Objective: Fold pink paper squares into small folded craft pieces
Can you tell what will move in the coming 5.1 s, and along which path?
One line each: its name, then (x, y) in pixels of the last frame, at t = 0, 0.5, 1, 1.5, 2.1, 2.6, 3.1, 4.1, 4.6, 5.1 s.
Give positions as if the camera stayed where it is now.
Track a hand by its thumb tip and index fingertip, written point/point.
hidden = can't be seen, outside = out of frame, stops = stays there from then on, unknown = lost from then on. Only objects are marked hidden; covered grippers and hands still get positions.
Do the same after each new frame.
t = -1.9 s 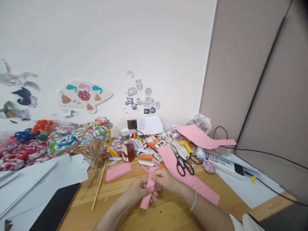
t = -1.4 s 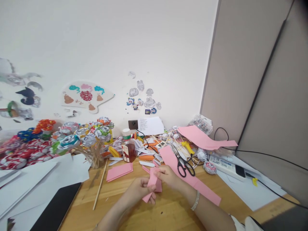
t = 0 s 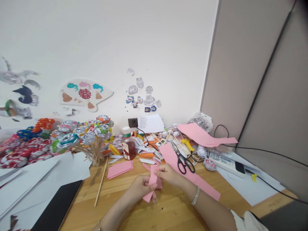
pink paper piece with creases: (152, 184) (152, 171) (148, 175) (150, 185) (149, 188) (149, 189) (148, 188) (152, 169) (152, 168) (147, 185)
left hand: (159, 185)/(158, 190) (154, 175)/(149, 180) unknown
right hand: (154, 171)/(161, 178) (159, 160)/(163, 169) (150, 181)/(148, 180) (152, 168)/(152, 169) (151, 171)/(154, 173) (152, 172)/(157, 179) (152, 170)/(157, 178) (159, 158)/(162, 166) (160, 158)/(162, 165) (153, 168)/(154, 176)

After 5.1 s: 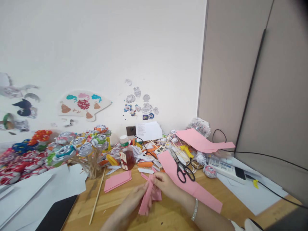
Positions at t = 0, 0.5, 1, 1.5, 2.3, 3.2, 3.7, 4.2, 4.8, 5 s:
pink paper piece with creases: (146, 197) (147, 190) (154, 198) (151, 190) (149, 173) stops
left hand: (149, 182)/(153, 196) (150, 180)/(153, 187) (152, 185)/(151, 185) (147, 184)/(148, 180) (147, 179)/(143, 182) (151, 182)/(149, 180) (152, 185)/(151, 191) stops
right hand: (152, 178)/(153, 186) (151, 179)/(148, 177) (150, 181)/(147, 180) (150, 182)/(145, 183) (149, 184)/(148, 184) (151, 180)/(151, 179) (152, 183)/(149, 180) (152, 184)/(150, 177) stops

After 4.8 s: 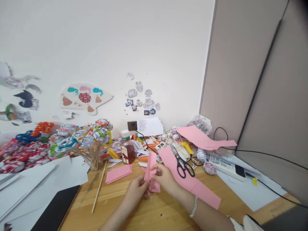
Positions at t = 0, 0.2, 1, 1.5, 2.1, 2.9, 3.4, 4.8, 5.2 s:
pink paper piece with creases: (151, 168) (150, 169) (151, 169) (152, 170) (149, 170) (147, 170) (151, 175) (154, 188) (154, 189)
right hand: (152, 177)/(151, 171) (153, 177)/(151, 171) (154, 178)/(152, 172) (156, 176)/(152, 172) (153, 178)/(149, 173) (152, 178)/(148, 171) (155, 172)/(154, 159) unknown

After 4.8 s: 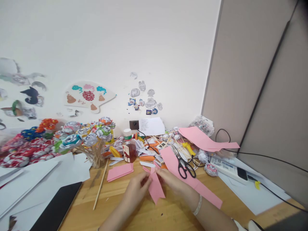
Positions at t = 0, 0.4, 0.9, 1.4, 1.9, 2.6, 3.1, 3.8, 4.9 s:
pink paper piece with creases: (155, 187) (155, 188) (155, 194) (156, 194) (157, 196) (157, 194) (157, 195) (157, 193) (158, 189)
left hand: (152, 178)/(154, 182) (151, 177)/(154, 181) (152, 176)/(152, 182) (151, 176)/(151, 183) (153, 175)/(151, 183) (154, 178)/(153, 181) (152, 177)/(152, 183) (153, 180)/(151, 190) (153, 181)/(147, 192)

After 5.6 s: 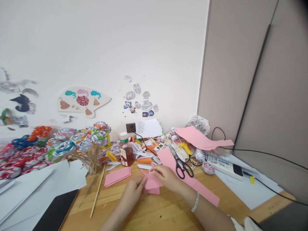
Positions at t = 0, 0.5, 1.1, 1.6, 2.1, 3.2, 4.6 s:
pink paper piece with creases: (153, 181) (151, 179) (151, 175) (149, 186) (148, 187) (150, 191) (150, 194)
left hand: (148, 176)/(144, 191) (146, 175)/(143, 187) (146, 176)/(149, 180) (147, 178)/(148, 178) (147, 179)/(147, 184) (147, 177)/(148, 181) (148, 177)/(149, 182)
right hand: (153, 172)/(150, 173) (155, 168)/(155, 172) (153, 171)/(154, 176) (152, 175)/(154, 186) (149, 177)/(150, 186) (148, 180)/(150, 183) (148, 181)/(150, 186)

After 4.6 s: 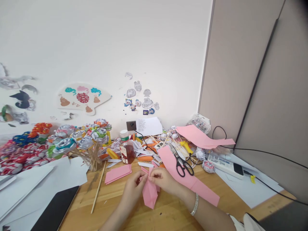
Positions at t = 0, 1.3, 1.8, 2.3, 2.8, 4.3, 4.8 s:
pink paper piece with creases: (150, 192) (143, 167) (148, 169) (149, 169) (148, 168) (145, 171) (145, 173)
left hand: (149, 175)/(149, 179) (144, 170)/(142, 174) (148, 173)/(146, 181) (149, 175)/(147, 180) (149, 175)/(147, 180) (149, 183)/(149, 181) (154, 180)/(151, 186)
right hand: (148, 178)/(150, 184) (150, 182)/(144, 180) (148, 182)/(147, 180) (149, 176)/(149, 177) (150, 177)/(150, 178) (150, 178)/(149, 178) (150, 178)/(149, 174)

